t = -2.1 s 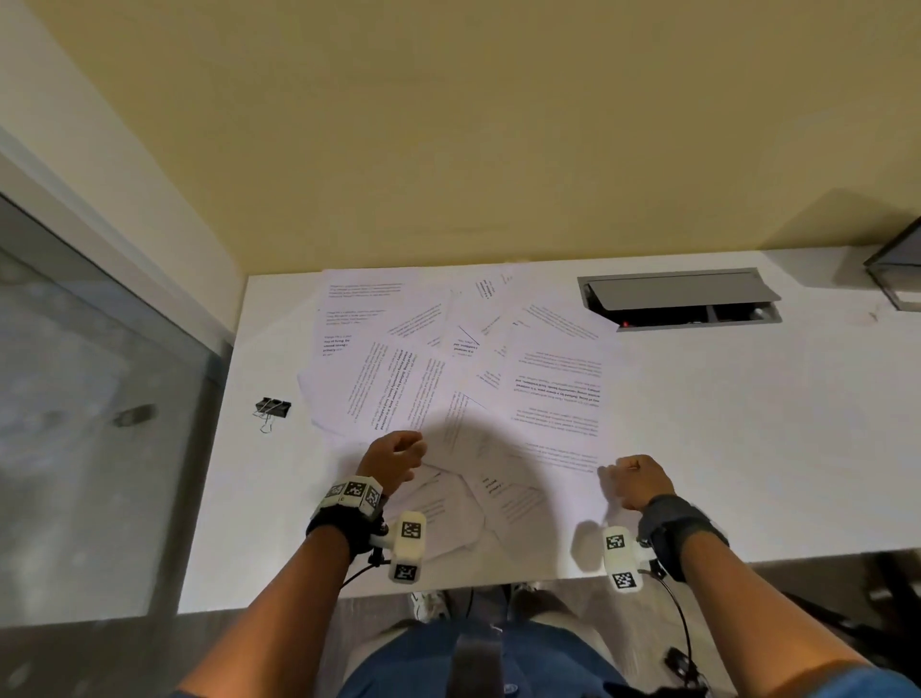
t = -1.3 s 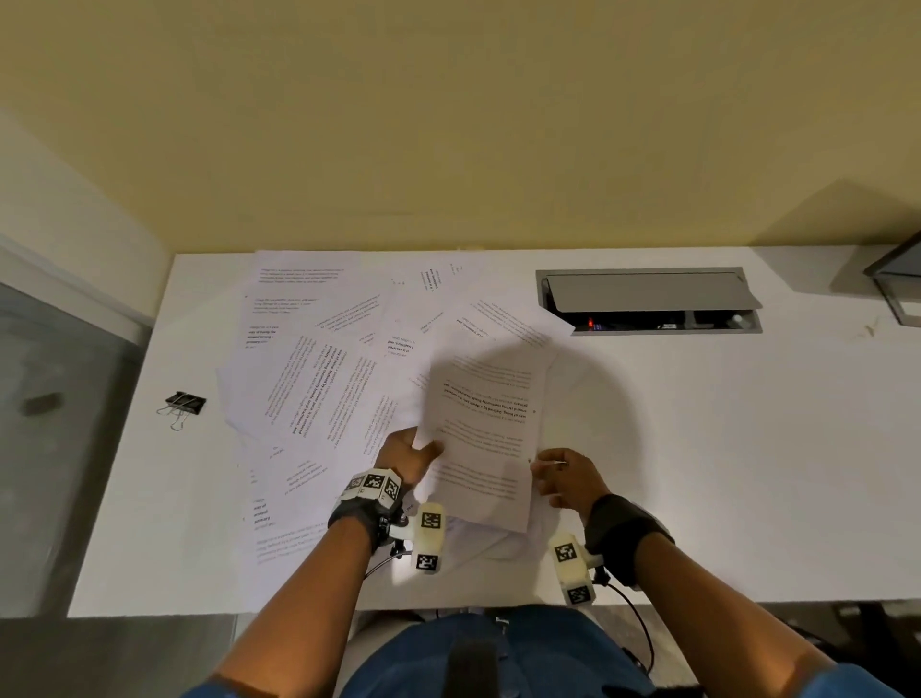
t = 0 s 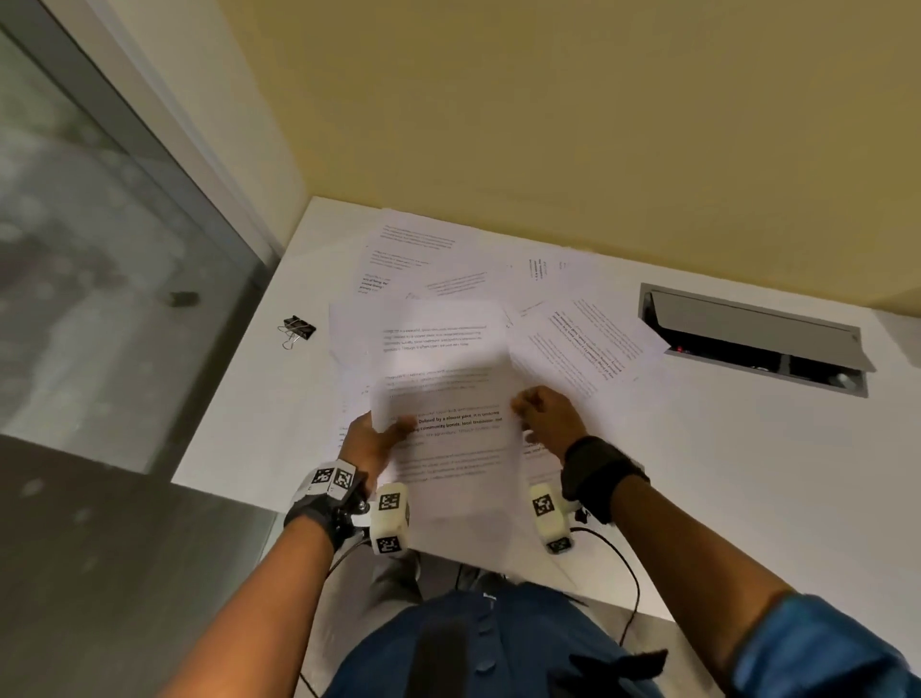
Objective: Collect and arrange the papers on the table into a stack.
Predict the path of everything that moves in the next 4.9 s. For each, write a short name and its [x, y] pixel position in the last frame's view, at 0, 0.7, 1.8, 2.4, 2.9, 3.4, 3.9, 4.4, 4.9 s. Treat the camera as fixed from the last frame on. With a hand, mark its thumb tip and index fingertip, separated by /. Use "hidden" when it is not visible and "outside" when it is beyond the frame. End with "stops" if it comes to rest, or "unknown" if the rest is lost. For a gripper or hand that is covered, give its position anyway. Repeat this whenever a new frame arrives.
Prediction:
stack of printed papers: [443, 410] [376, 399] [338, 401] [295, 385] [280, 383] [347, 379] [453, 411] [412, 422] [395, 403]
printed paper sheet: [423, 341] [423, 341] [434, 360] [405, 333] [404, 251] [450, 329] hidden hidden hidden
left hand: [413, 417]/[412, 416] [363, 425]/[359, 418] [331, 428]/[328, 419] [301, 420]/[299, 417] [294, 413]/[291, 411] [366, 388]/[371, 384] [409, 420]/[396, 404] [370, 438]/[370, 426] [359, 429]/[356, 416]
right hand: [507, 401]/[516, 406] [534, 431]/[550, 404] [516, 396]/[515, 384] [473, 358]/[480, 330] [489, 281]/[496, 276] [521, 352]/[522, 347] [529, 411]/[532, 416] [573, 446]/[572, 454] [554, 415]/[548, 424]

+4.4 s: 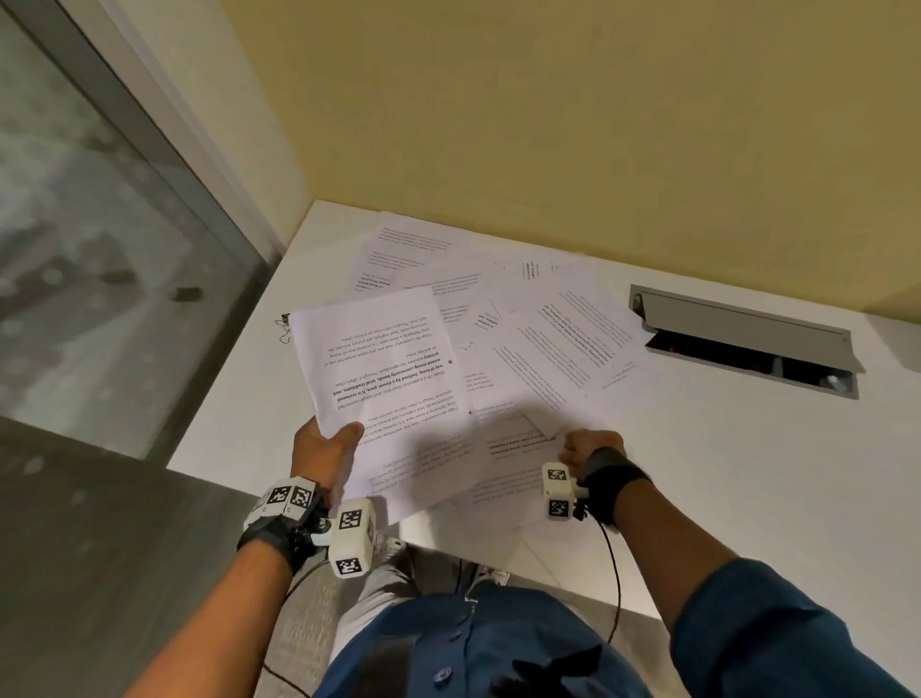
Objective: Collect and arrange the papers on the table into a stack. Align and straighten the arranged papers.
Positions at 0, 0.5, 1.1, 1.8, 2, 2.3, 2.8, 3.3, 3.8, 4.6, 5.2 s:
stack of printed papers: [391, 400] [381, 388] [367, 370] [395, 331] [403, 336] [416, 323] [490, 372] [511, 378] [512, 345] [504, 415] [413, 419]
printed paper sheet: [566, 345] [564, 337] [527, 330] [561, 278] [566, 285] [554, 315] [548, 387] hidden hidden hidden hidden
printed paper sheet: [511, 453] [511, 453] [511, 453] [511, 453] [511, 453] [511, 453] [511, 453] [511, 453] [511, 453] [511, 453] [519, 436]
left hand: [357, 424]/[357, 412] [347, 416]/[344, 403] [330, 394]/[326, 384] [359, 358]/[355, 340] [366, 360]/[362, 343] [384, 344]/[381, 326] [481, 365]/[487, 343] [477, 382]/[478, 352] [454, 380]/[455, 362] [457, 419]/[456, 412] [386, 426]/[376, 427]
right hand: [560, 441]/[560, 450] [541, 410]/[535, 418] [520, 379]/[529, 377] [601, 229]/[602, 225] [606, 228]/[602, 219] [588, 253]/[580, 251] [545, 250]/[538, 248] [549, 258]/[584, 211] [548, 367]/[549, 329] [552, 423]/[550, 414] [533, 450]/[580, 427]

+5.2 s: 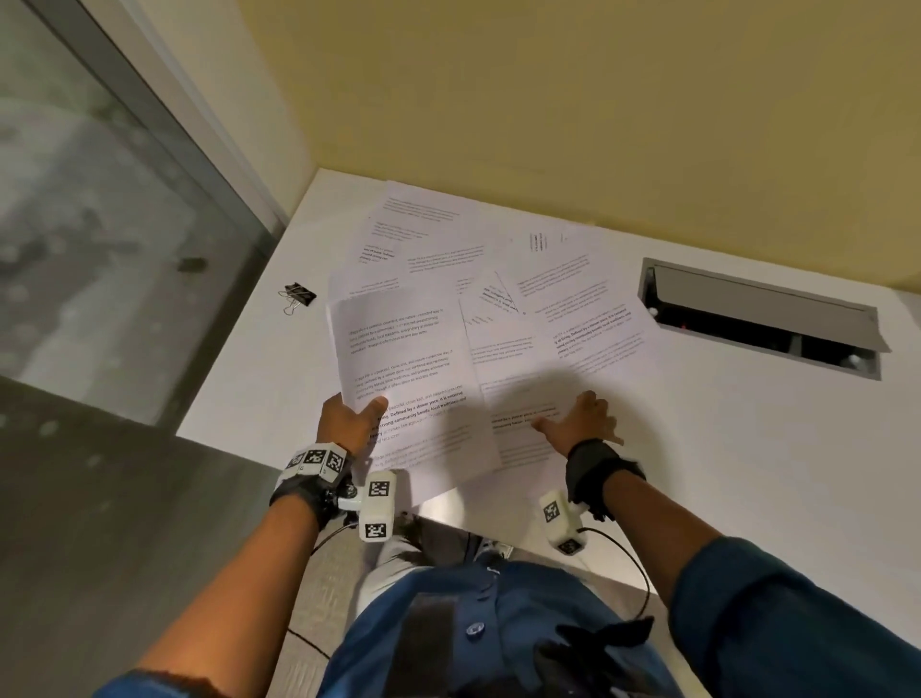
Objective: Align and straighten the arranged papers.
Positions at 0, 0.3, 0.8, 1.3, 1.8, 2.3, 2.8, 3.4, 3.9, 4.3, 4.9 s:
stack of printed papers: [412, 391] [385, 395] [365, 376] [397, 366] [415, 351] [415, 345] [396, 342] [358, 337] [359, 354] [362, 350] [378, 314]
printed paper sheet: [521, 410] [501, 406] [553, 364] [579, 322] [568, 318] [577, 325] [532, 398] [510, 402] [507, 408] [488, 398] [411, 291]
left hand: [384, 398]/[374, 398] [359, 402]/[348, 405] [339, 385]/[328, 390] [372, 371]/[362, 373] [389, 353]/[377, 355] [389, 345]/[380, 349] [371, 338]/[364, 340] [334, 334]/[329, 332] [335, 345]/[330, 343] [341, 341]/[333, 342] [365, 294]/[378, 297]
right hand: [534, 424]/[584, 402] [531, 432]/[577, 398] [610, 378]/[618, 379] [623, 319]/[636, 326] [615, 341]/[636, 322] [623, 352]/[632, 355] [582, 444]/[598, 451] [548, 449]/[598, 456] [549, 458]/[589, 456] [554, 437]/[571, 436] [518, 361]/[538, 342]

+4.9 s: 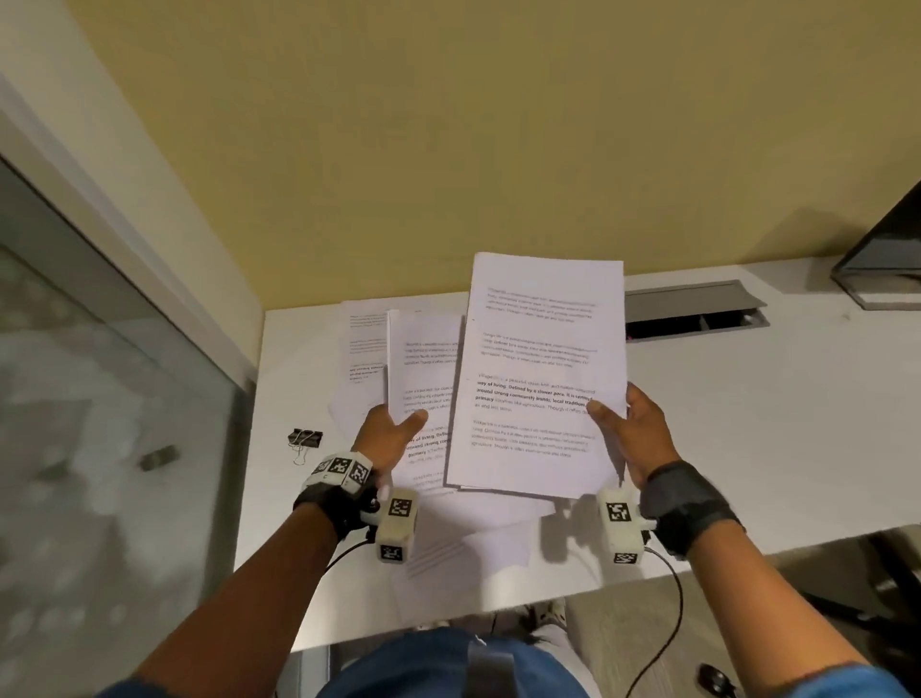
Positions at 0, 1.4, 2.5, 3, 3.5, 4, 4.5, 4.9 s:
stack of printed papers: [439, 417] [466, 429] [384, 446] [358, 446] [355, 449] [346, 451] [339, 450] [335, 448]
printed paper sheet: [516, 361] [516, 361] [516, 361] [514, 377] [482, 385] [462, 393] stops
left hand: [430, 403]/[423, 403] [421, 441]/[416, 427] [356, 456]/[347, 459] [333, 458]/[326, 459] [331, 465]/[325, 465] [321, 468]/[318, 467] [316, 467]/[310, 464] [313, 464]/[305, 460]
right hand: [587, 406]/[592, 384] [509, 443]/[519, 425] [548, 443]/[578, 435] [533, 433]/[569, 412] [540, 401]/[545, 398] [505, 410]/[530, 389] [502, 425]/[523, 393] [503, 421]/[523, 383]

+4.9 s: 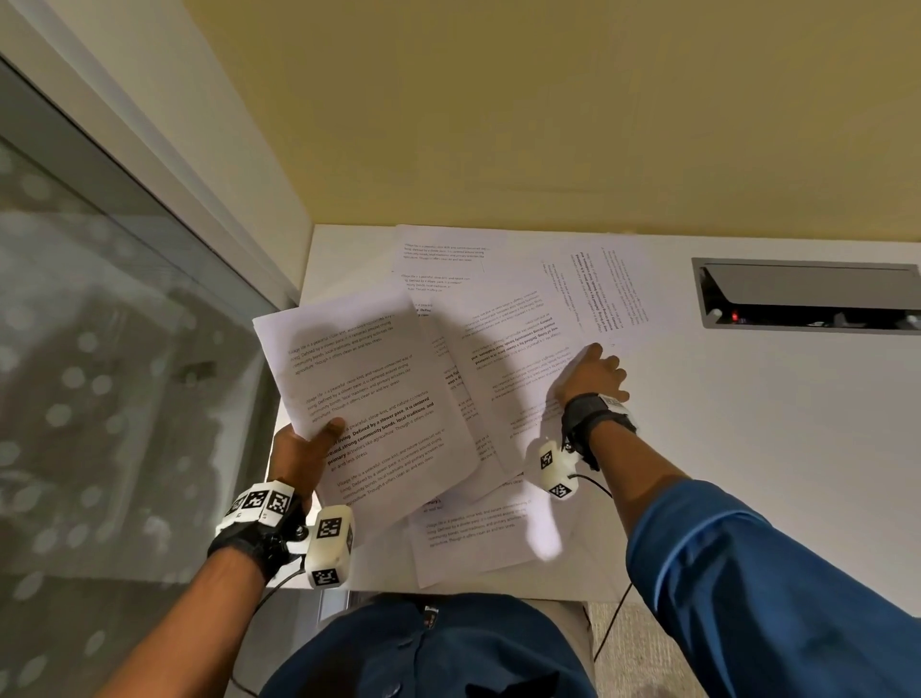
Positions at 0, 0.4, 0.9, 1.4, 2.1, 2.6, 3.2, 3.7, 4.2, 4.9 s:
stack of printed papers: [368, 406] [368, 400] [375, 398] [444, 417] [624, 381] [700, 403] [707, 407] [587, 432] [398, 465] [326, 475]
printed paper sheet: [515, 360] [511, 357] [510, 351] [655, 330] hidden hidden hidden hidden hidden hidden
printed paper sheet: hidden hidden hidden hidden [545, 432] [545, 432] [545, 432] [545, 432] [545, 432] [438, 428]
left hand: [343, 420]/[335, 414] [343, 414]/[335, 408] [348, 411]/[343, 406] [411, 418]/[406, 419] [606, 418]/[598, 393] [660, 432]/[635, 406] [655, 427]/[638, 421] [538, 456]/[526, 436] [357, 478]/[353, 480] [287, 487]/[284, 476]
right hand: [561, 399]/[593, 359] [563, 396]/[599, 350] [565, 394]/[585, 371] [646, 371]/[655, 350] [703, 424]/[699, 382] [747, 410]/[744, 373] [773, 401]/[757, 369] [642, 393]/[635, 376] [555, 461]/[564, 454] [520, 435]/[533, 426]

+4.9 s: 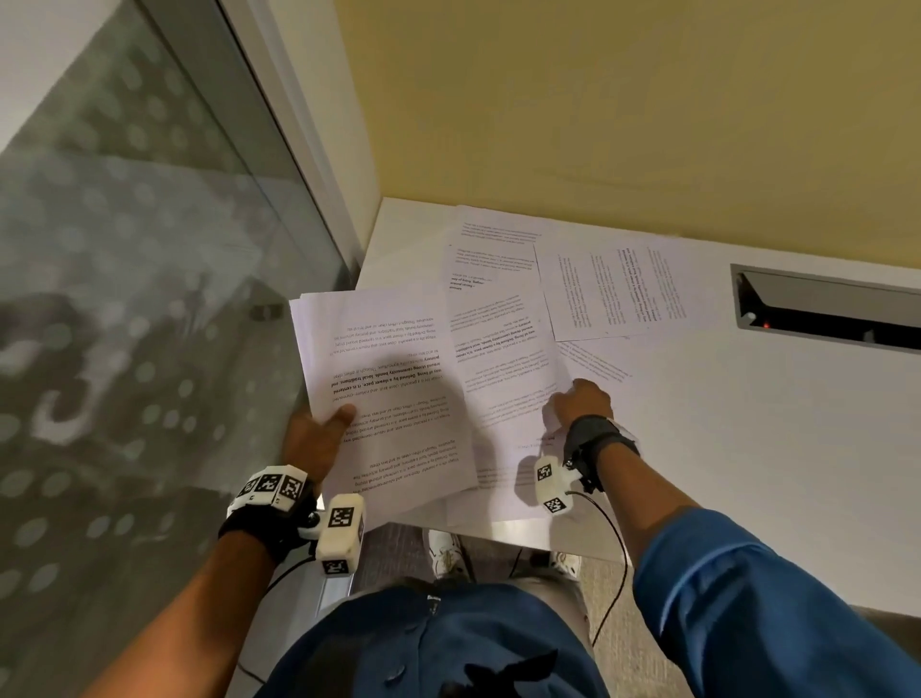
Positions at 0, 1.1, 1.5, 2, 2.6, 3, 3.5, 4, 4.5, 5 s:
stack of printed papers: [386, 403] [384, 437] [370, 425] [377, 418] [406, 408] [490, 363] [644, 346] [714, 343] [697, 383] [701, 382]
printed paper sheet: [501, 360] [513, 438] [507, 443] [510, 443] [578, 413] [700, 349] hidden hidden hidden hidden
left hand: [352, 406]/[348, 399] [352, 440]/[348, 435] [340, 434]/[334, 427] [346, 425]/[346, 419] [377, 411]/[375, 401] [486, 374]/[482, 364] [623, 355]/[606, 334] [688, 379]/[670, 352] [658, 409]/[639, 391] [655, 399]/[643, 385]
right hand: [557, 401]/[568, 397] [557, 484]/[560, 480] [552, 484]/[557, 482] [547, 482]/[582, 447] [618, 431]/[624, 421] [694, 393]/[699, 370] [707, 390]/[699, 360] [760, 360]/[760, 314] [744, 390]/[753, 346] [745, 384]/[764, 335]

